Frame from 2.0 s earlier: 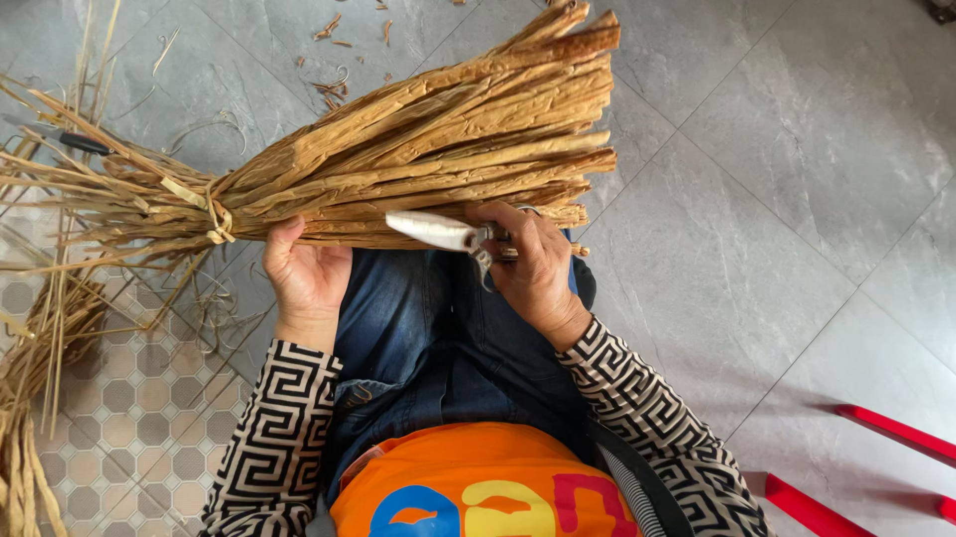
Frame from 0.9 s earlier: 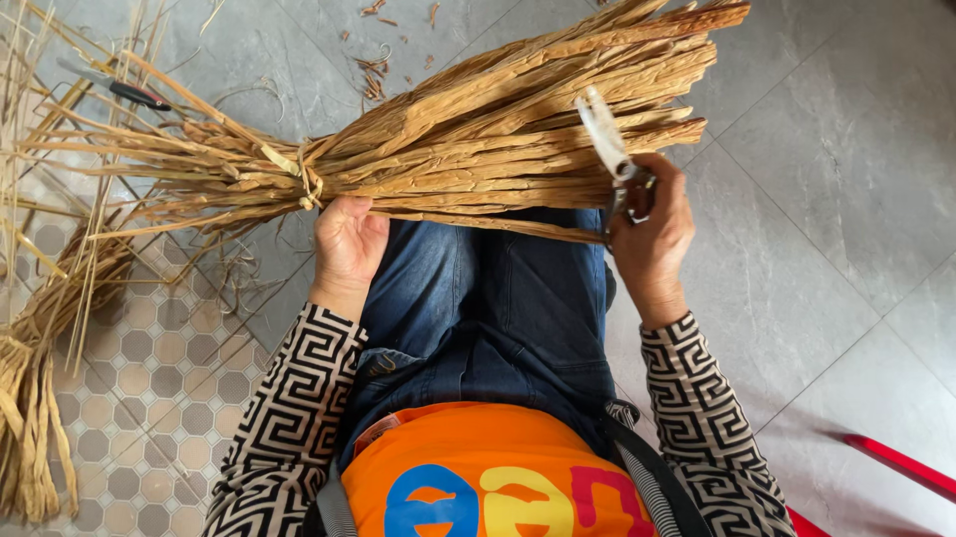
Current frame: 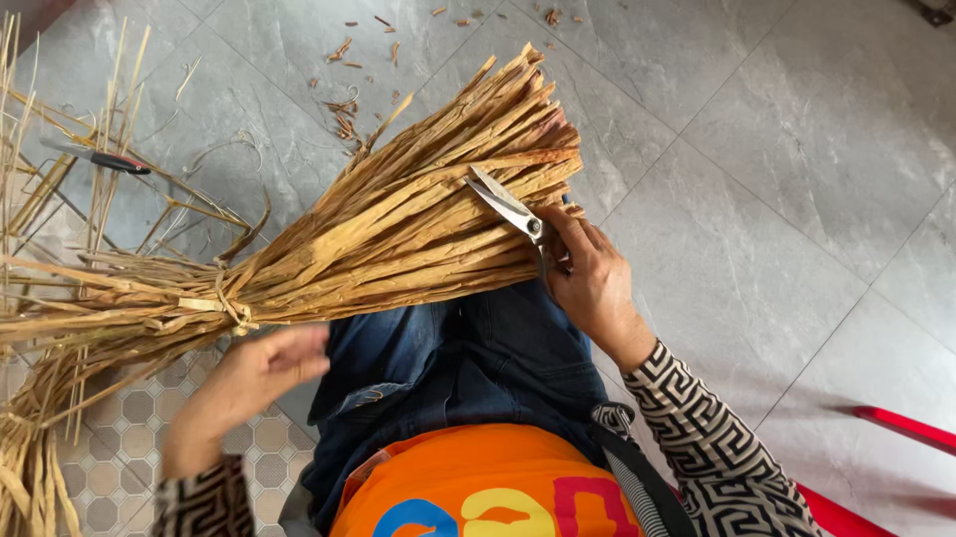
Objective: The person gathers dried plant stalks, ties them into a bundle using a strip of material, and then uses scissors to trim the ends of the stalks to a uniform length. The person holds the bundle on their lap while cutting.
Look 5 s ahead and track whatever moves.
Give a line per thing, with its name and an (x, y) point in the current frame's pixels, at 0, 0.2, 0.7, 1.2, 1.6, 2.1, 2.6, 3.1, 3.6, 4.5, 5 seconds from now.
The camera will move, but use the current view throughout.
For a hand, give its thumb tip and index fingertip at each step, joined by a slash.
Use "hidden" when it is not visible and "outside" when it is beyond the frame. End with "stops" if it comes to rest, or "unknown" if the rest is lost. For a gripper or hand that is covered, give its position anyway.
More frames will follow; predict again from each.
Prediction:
metal scissors with gray handles: (530, 227) (528, 232) (542, 248) (597, 250) (601, 243) (631, 243) (582, 296) (590, 300) (612, 297) (617, 281) (588, 274)
left hand: (321, 367)/(325, 337) (302, 344)/(312, 315) (480, 174)/(463, 159) (495, 203)/(480, 192) (505, 219)/(493, 205) (501, 215)/(488, 202) (487, 217)/(492, 225) (511, 235)/(497, 225) (512, 246)/(497, 230) (514, 248)/(501, 236) (523, 280)/(506, 266)
right hand: (534, 250)/(540, 207) (527, 252)/(535, 210) (535, 269)/(553, 222) (563, 279)/(590, 240) (567, 267)/(589, 228) (593, 261)/(610, 234) (559, 312)/(576, 282) (562, 316)/(580, 286) (575, 313)/(597, 273) (581, 297)/(599, 278) (566, 299)/(592, 253)

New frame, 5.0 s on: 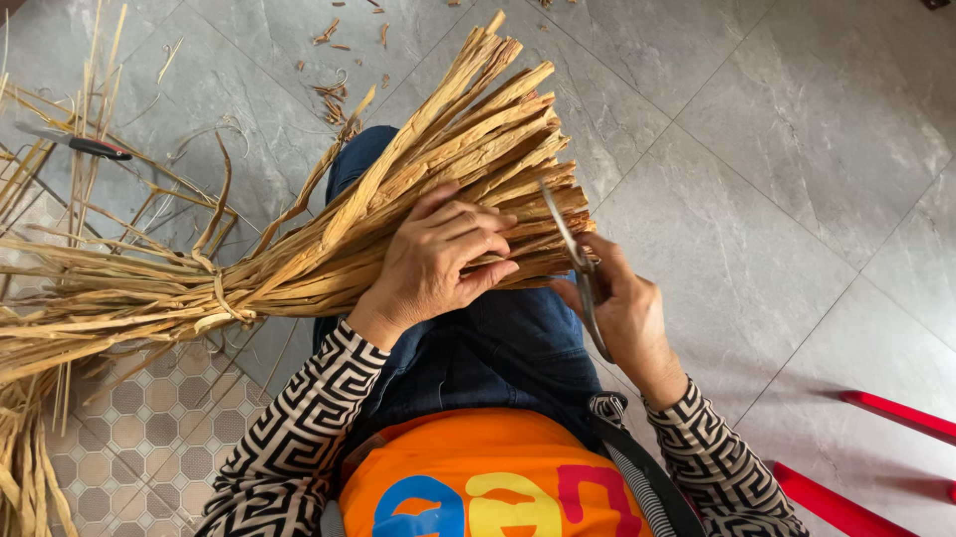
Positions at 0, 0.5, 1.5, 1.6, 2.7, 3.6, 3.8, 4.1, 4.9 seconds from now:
tied bundle of dried stalks: (356, 242) (345, 262) (344, 260) (344, 259) (352, 257) stops
metal scissors with gray handles: (580, 261) (569, 278) (569, 288) (569, 288) (610, 235) (616, 233) (622, 227) (619, 249) (619, 244)
left hand: (514, 267)/(497, 254) (472, 176)/(452, 152) (456, 206)/(431, 186) (455, 204)/(431, 187) (463, 215)/(439, 200) (470, 222)/(448, 203) (475, 222)/(452, 194) (471, 211)/(444, 198) (455, 211)/(436, 198)
right hand: (558, 286)/(584, 240) (552, 294)/(569, 251) (553, 303)/(570, 260) (553, 306)/(570, 262) (572, 262)/(607, 209) (579, 249)/(602, 217) (583, 250)/(610, 210) (582, 268)/(607, 230) (583, 263)/(611, 220)

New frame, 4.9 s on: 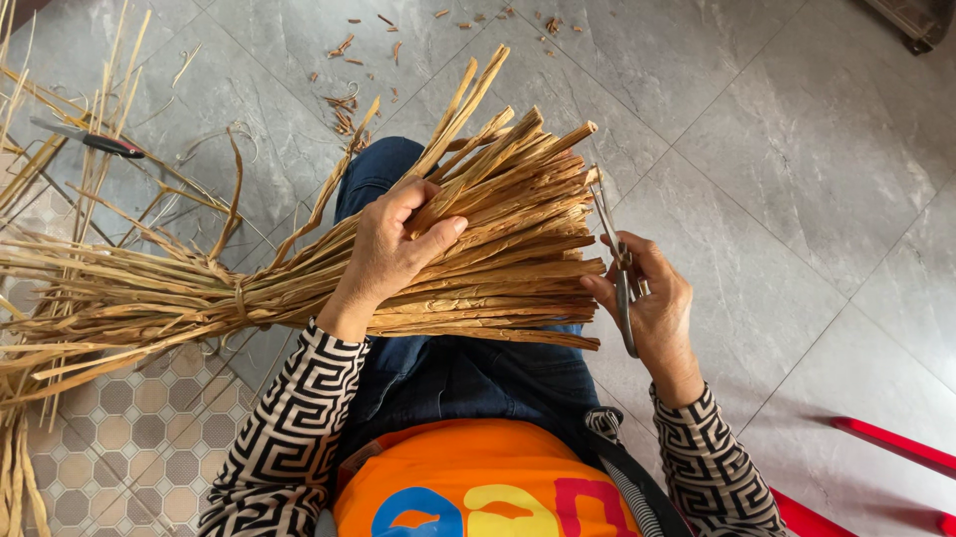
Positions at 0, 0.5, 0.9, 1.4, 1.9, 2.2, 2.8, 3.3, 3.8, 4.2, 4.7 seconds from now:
tied bundle of dried stalks: (358, 268) (360, 268) (360, 268) (361, 267) (363, 267) (360, 268) (358, 265) (356, 268) (341, 276) (317, 291) (322, 287)
metal scissors with gray handles: (618, 261) (611, 245) (602, 236) (603, 235) (602, 236) (606, 246) (590, 290) (588, 299) (587, 321) (573, 319) (597, 285)
left hand: (461, 221)/(442, 209) (465, 224)/(445, 207) (467, 227)/(446, 214) (463, 223)/(444, 214) (466, 226)/(443, 218) (467, 227)/(444, 220) (466, 214)/(442, 199) (443, 196)/(422, 148) (453, 218)/(452, 221) (444, 225)/(416, 201) (412, 201)/(393, 165)
right hand: (582, 279)/(610, 238) (574, 273)/(608, 226) (558, 270)/(598, 212) (559, 268)/(597, 211) (558, 268)/(596, 211) (571, 265)/(591, 234) (566, 308)/(585, 275) (567, 322)/(589, 290) (565, 339)/(583, 304) (559, 338)/(570, 303) (565, 295)/(580, 253)

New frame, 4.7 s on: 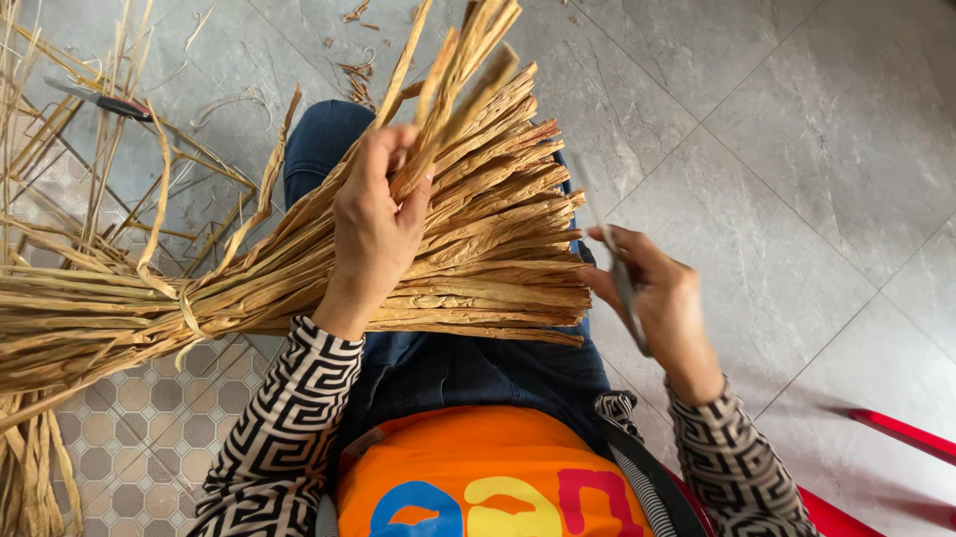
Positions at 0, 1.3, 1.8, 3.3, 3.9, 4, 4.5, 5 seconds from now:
tied bundle of dried stalks: (336, 260) (348, 241) stops
metal scissors with gray handles: (617, 265) (614, 220) (610, 222) (599, 263) (589, 222) (586, 219) (587, 232) (587, 232)
left hand: (429, 173)/(410, 134) (486, 185)/(471, 171) (489, 180)/(467, 181) (498, 172)/(480, 172) (496, 191)/(485, 187) (497, 193)/(486, 189) (504, 192)/(492, 190) (506, 195)/(494, 193)
right hand: (584, 274)/(601, 232) (572, 255)/(609, 197) (569, 240)/(592, 198) (573, 291)/(596, 238) (552, 258)/(588, 195) (548, 256)/(585, 192) (552, 257)/(579, 210) (556, 257)/(586, 217)

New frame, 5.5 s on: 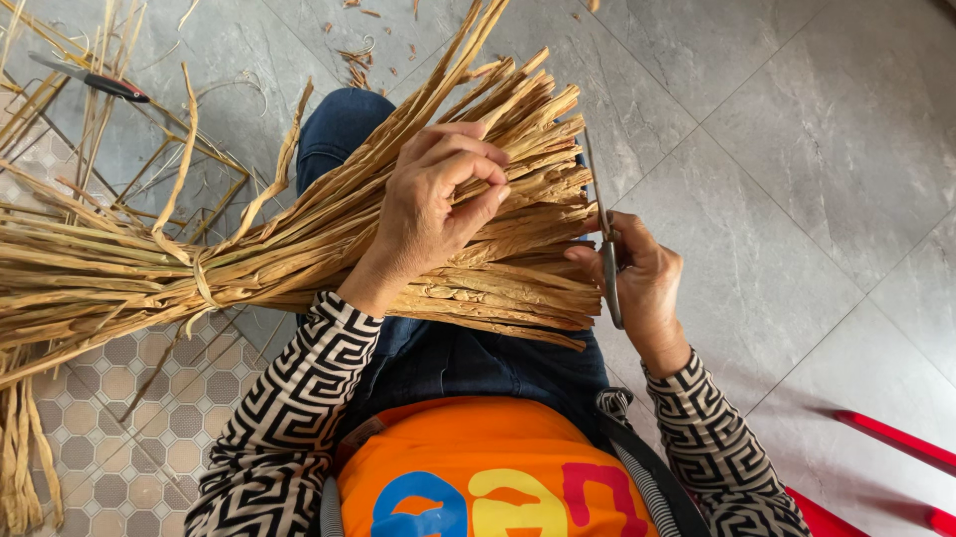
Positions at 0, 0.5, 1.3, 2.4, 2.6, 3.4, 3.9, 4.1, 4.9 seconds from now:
tied bundle of dried stalks: (348, 234) (346, 231) (338, 226) stops
metal scissors with gray handles: (605, 233) (578, 272) (580, 291) (619, 277) (653, 272) (570, 291) (603, 295) (631, 280) (582, 297)
left hand: (506, 185)/(493, 182) (510, 192)/(514, 185) (495, 197)/(488, 133) (509, 240)/(492, 177) (487, 213)/(475, 183) (502, 207)/(480, 165) (517, 254)/(509, 223) (509, 250)/(505, 189) (474, 170)/(469, 148)
right hand: (564, 252)/(588, 217) (557, 295)/(575, 240) (560, 319)/(578, 264) (596, 302)/(614, 254) (615, 292)/(637, 243) (553, 328)/(557, 260) (582, 319)/(595, 270) (601, 301)/(615, 254) (560, 322)/(571, 264)

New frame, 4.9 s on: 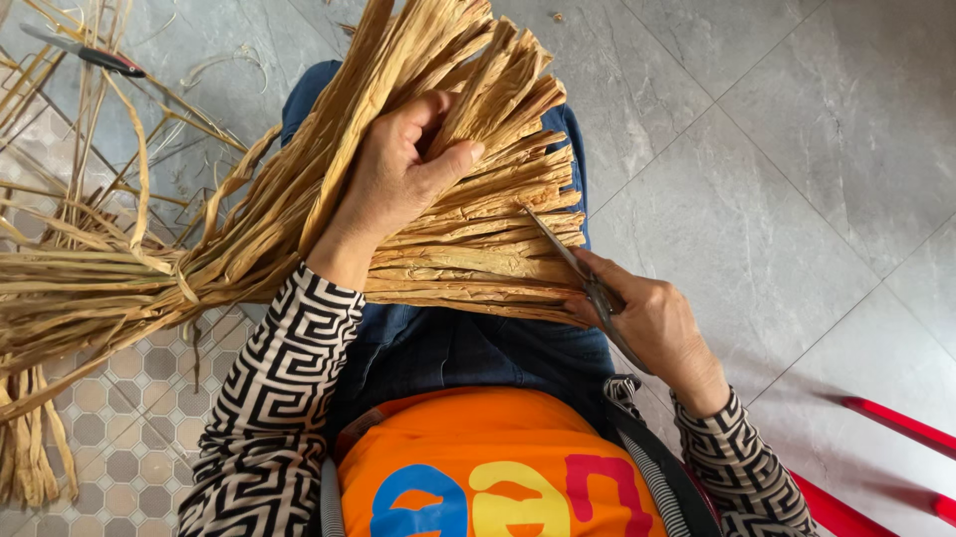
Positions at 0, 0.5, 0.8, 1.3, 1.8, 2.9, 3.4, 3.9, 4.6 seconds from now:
metal scissors with gray handles: (589, 282) (590, 277) (627, 269) (639, 248) (604, 211) (606, 220) (666, 218) (647, 255) (605, 271)
left hand: (479, 149)/(474, 127) (489, 159)/(487, 138) (492, 170)/(490, 143) (503, 184)/(499, 157) (509, 201)/(504, 170) (516, 192)/(526, 191) (514, 198)/(520, 182) (495, 162)/(494, 104) (487, 184)/(476, 186)
right hand: (565, 307)/(578, 248) (569, 304)/(579, 245) (608, 296)/(623, 247) (604, 275)/(627, 217) (565, 245)/(596, 181) (568, 242)/(591, 199) (617, 237)/(640, 206) (600, 266)/(629, 223) (587, 305)/(595, 244)

